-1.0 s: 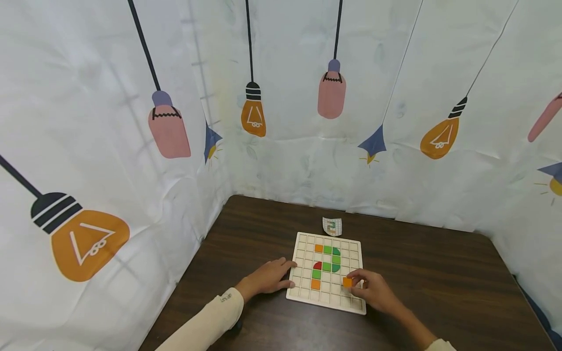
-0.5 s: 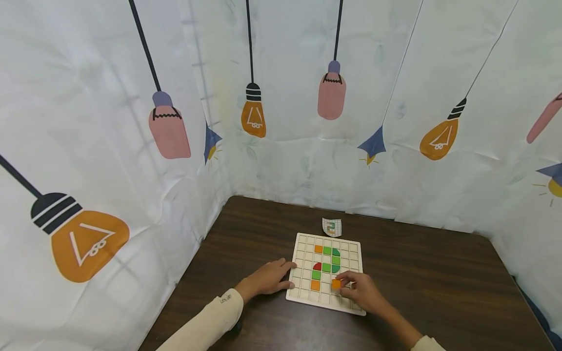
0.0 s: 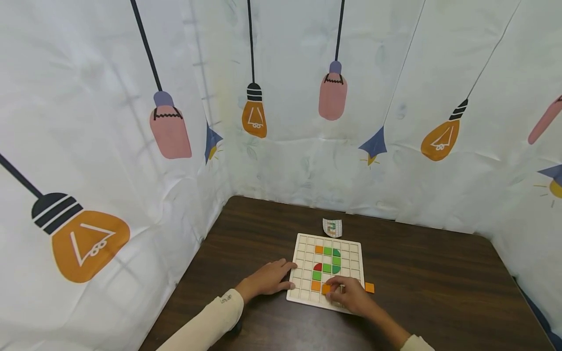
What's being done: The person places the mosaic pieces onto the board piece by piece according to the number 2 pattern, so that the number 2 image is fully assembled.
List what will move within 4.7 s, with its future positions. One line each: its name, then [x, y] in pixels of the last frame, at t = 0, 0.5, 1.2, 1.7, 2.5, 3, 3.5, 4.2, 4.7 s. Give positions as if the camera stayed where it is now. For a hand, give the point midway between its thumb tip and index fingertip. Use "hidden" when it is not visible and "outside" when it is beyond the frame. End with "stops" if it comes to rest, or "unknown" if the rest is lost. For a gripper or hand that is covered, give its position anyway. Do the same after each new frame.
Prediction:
right hand: [318, 294] [318, 294] [317, 292] [317, 293] [318, 292] [334, 289] [359, 291] stops

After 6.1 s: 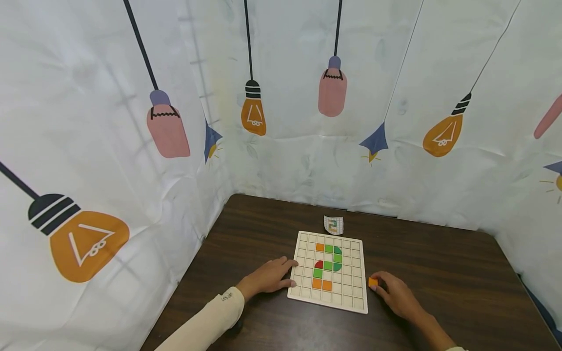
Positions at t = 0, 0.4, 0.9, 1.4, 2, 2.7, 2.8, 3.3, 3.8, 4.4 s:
orange square mosaic tile: [373, 282] [373, 280] [368, 279] [357, 282] [346, 287] [339, 285] stops
right hand: [364, 286] [365, 285] [361, 285] [350, 288] [339, 293] [331, 290] stops

